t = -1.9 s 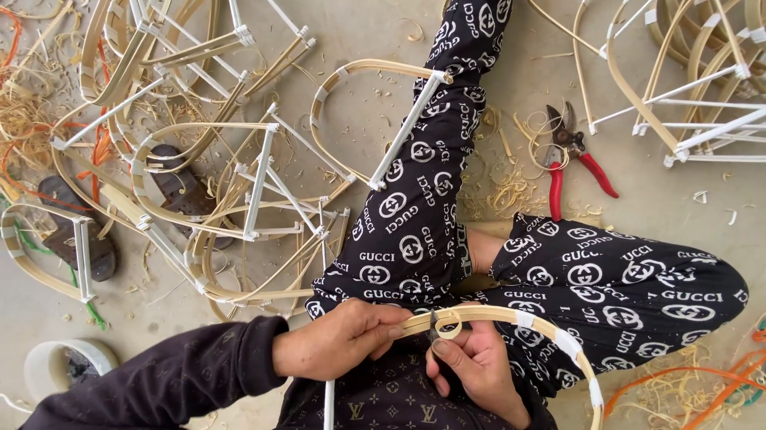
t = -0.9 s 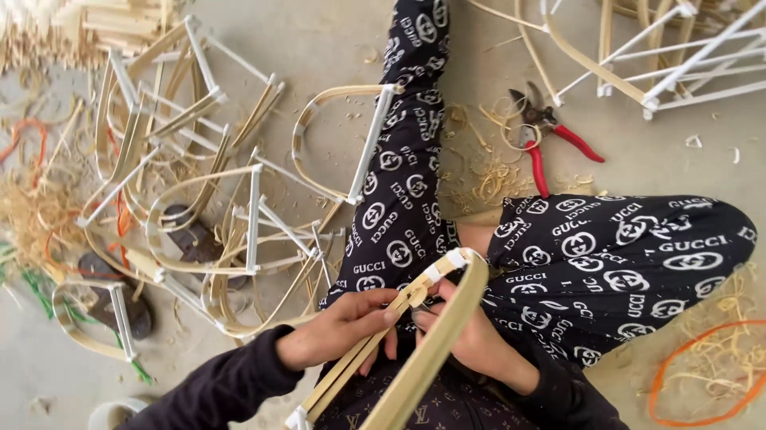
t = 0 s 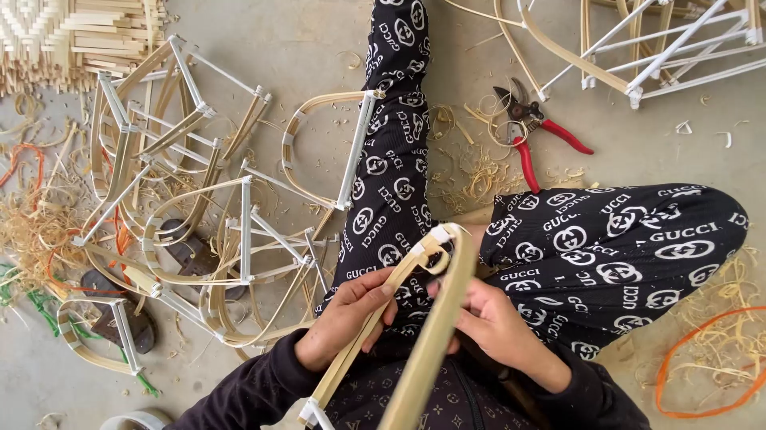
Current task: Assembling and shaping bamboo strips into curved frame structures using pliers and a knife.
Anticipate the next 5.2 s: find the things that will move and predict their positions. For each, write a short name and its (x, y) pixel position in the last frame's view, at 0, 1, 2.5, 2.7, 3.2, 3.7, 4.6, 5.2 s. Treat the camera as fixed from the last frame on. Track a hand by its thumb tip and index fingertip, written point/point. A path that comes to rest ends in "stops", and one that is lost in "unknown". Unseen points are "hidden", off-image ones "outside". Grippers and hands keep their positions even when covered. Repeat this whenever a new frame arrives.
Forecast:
U-shaped bamboo frame with white crossbars: (407, 328) (403, 349) (387, 301) (353, 264) (371, 279) (425, 303) (416, 330) (416, 324)
knife with wooden handle: (491, 364) (435, 330) (461, 298) (463, 279) (514, 323) (499, 337) (470, 329) (475, 326)
left hand: (386, 288)/(407, 271) (373, 332)/(394, 311) (395, 282)/(415, 278) (407, 261)/(426, 254) (394, 265)/(409, 256) (408, 261)/(425, 251) (404, 287)/(422, 279) (406, 283)/(424, 274)
right hand: (443, 303)/(435, 302) (409, 325)/(398, 302) (434, 292)/(432, 259) (434, 258)/(424, 222) (455, 248)/(451, 198) (465, 277)/(439, 244) (429, 290)/(420, 274) (428, 288)/(421, 271)

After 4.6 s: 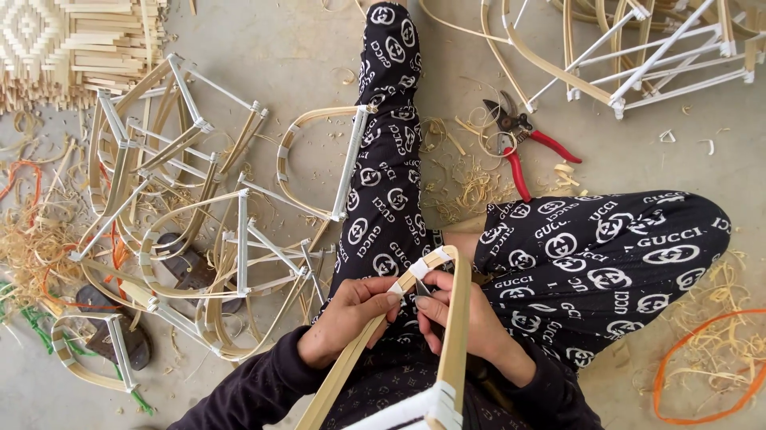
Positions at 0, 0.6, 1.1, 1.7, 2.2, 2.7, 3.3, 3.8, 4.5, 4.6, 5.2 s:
U-shaped bamboo frame with white crossbars: (407, 340) (407, 335) (414, 335) (419, 328) (442, 306) (456, 308) (442, 297) (442, 301) (457, 306) (463, 314) (469, 314)
knife with wooden handle: (461, 338) (465, 335) (465, 339) (479, 354) (460, 348) (462, 344) (465, 345) (465, 343) (463, 342) (463, 338) (456, 344)
right hand: (419, 300)/(411, 284) (418, 298)/(412, 281) (421, 298)/(412, 283) (428, 285)/(430, 250) (410, 305)/(409, 272) (420, 303)/(410, 291) (418, 304)/(407, 286) (418, 303)/(410, 288) (417, 306)/(409, 294) (418, 308)/(408, 299) (416, 307)/(412, 276)

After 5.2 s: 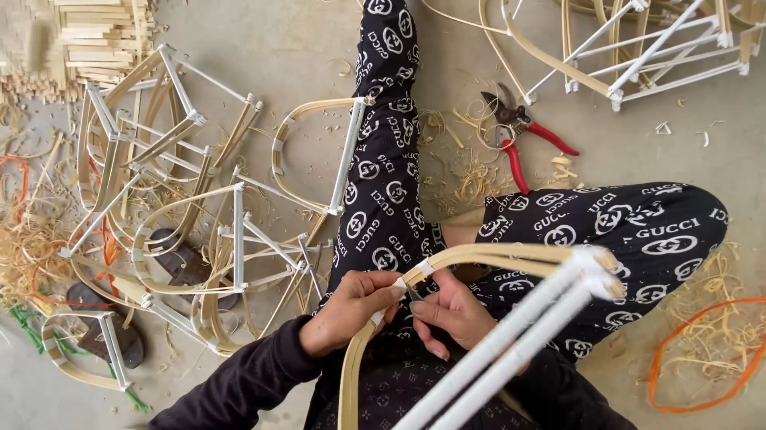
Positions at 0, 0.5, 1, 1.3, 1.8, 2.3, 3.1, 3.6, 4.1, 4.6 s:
U-shaped bamboo frame with white crossbars: (467, 311) (442, 292) (411, 206) (402, 210) (483, 277) (465, 278) (447, 255) (459, 183) hidden hidden
U-shaped bamboo frame with white crossbars: (318, 152) (318, 152) (318, 152) (318, 152) (318, 152) (318, 152) (318, 152) (318, 152) (308, 180) (295, 186)
knife with wooden handle: (455, 340) (466, 334) (461, 332) (504, 345) (478, 349) (478, 350) (513, 343) (453, 282) stops
left hand: (397, 289)/(413, 288) (402, 297)/(422, 290) (398, 289)/(417, 277) (389, 287)/(405, 280) (396, 285)/(414, 275) (397, 292)/(414, 287) (382, 288)/(399, 286) (378, 241)/(381, 224) (333, 141)/(339, 118) (268, 104)/(298, 95)
right hand: (415, 304)/(409, 273) (434, 297)/(429, 287) (428, 314)/(423, 273) (456, 266)/(460, 226) (424, 289)/(414, 267) (422, 293)/(410, 282) (475, 256)/(471, 214) (501, 277)/(483, 233) (648, 85)/(638, 48) (467, 227)/(472, 211)

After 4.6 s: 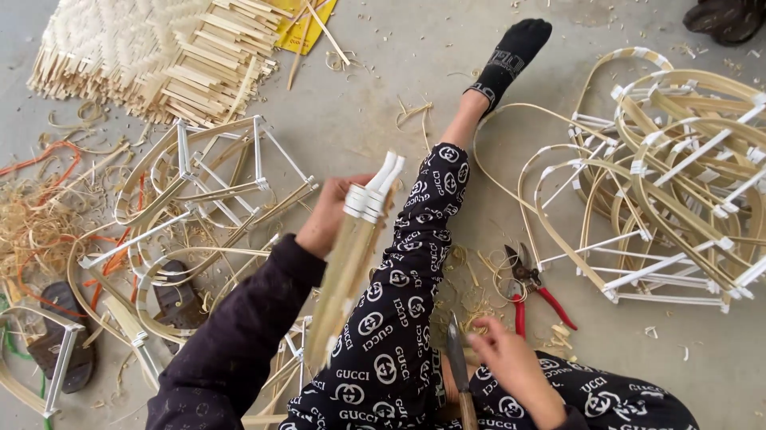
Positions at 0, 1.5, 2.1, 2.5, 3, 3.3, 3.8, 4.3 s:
U-shaped bamboo frame with white crossbars: (356, 251) (448, 325) (471, 393) (459, 424) (462, 424) outside outside outside
knife with wooden handle: (461, 376) outside outside outside outside outside outside outside
left hand: (364, 182)/(385, 182) (412, 343)/(429, 341) (411, 379)/(425, 384) (409, 387)/(418, 399) (398, 387)/(413, 390) (404, 403)/(406, 421) (413, 405)/(423, 416) (398, 427)/(417, 428)
right hand: (471, 338)/(477, 324) (459, 391)/(441, 375) (428, 409)/(426, 390) (416, 415)/(418, 385) (415, 413)/(415, 372) (416, 428)/(413, 398) outside/(425, 391) outside/(418, 418)

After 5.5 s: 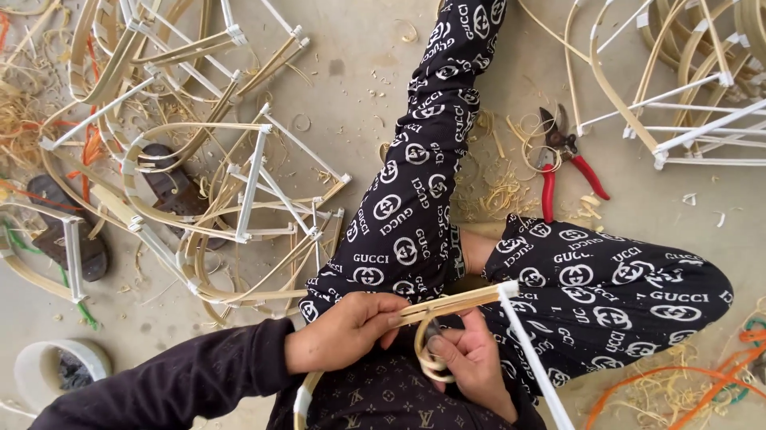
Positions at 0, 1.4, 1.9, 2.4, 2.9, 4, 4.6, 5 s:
U-shaped bamboo frame with white crossbars: (419, 352) (351, 142) (382, 219) (490, 132) (475, 185) (452, 291) (405, 334) (410, 331)
knife with wooden handle: (440, 349) hidden (507, 239) (491, 335) (480, 345) (463, 352) (418, 334) (414, 333)
left hand: (396, 318)/(407, 330) (355, 205)/(371, 205) (443, 272)/(464, 257) (395, 183)/(396, 143) (384, 169)/(392, 138) (411, 262)/(424, 251) (389, 288)/(401, 295) (378, 290)/(392, 292)
right hand: (436, 342)/(445, 294) (451, 207)/(459, 166) (518, 163)/(546, 129) (476, 285)/(464, 243) (460, 300)/(443, 265) (431, 288)/(435, 243) (399, 309)/(394, 288) (399, 310)/(395, 281)

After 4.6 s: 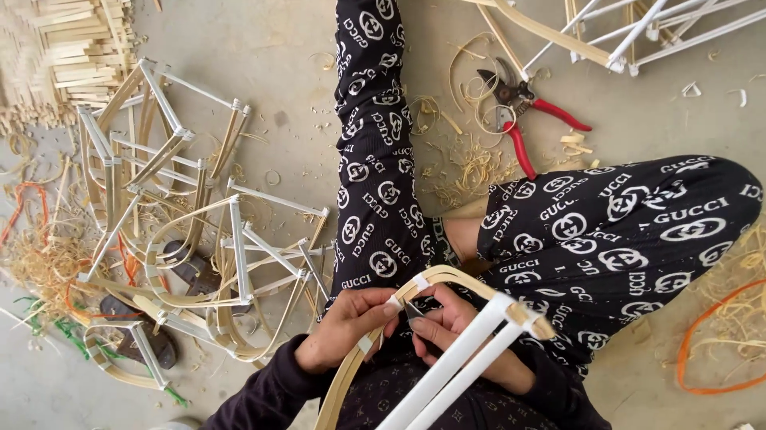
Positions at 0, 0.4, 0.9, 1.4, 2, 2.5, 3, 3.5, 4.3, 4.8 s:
U-shaped bamboo frame with white crossbars: (425, 346) (430, 341) (422, 352) (436, 346) (434, 348) (433, 345) (423, 339) (400, 313) (305, 205) (363, 286)
knife with wooden handle: (443, 340) (436, 341) (440, 342) (437, 340) (441, 342) (440, 341) (444, 340) (454, 340) (469, 279) (508, 311)
left hand: (393, 307)/(410, 308) (385, 310)/(403, 306) (381, 321)/(400, 309) (388, 308)/(405, 300) (388, 312)/(405, 303) (389, 312)/(405, 301) (393, 316)/(410, 306) (391, 315)/(406, 310) (405, 259)/(430, 231) (411, 269)/(428, 252)
right hand: (414, 322)/(406, 301) (412, 323)/(404, 294) (411, 324)/(399, 308) (411, 318)/(403, 298) (416, 318)/(406, 302) (412, 318)/(403, 300) (418, 321)/(410, 309) (428, 342)/(442, 283) (446, 209)/(446, 169) (471, 235)/(442, 207)

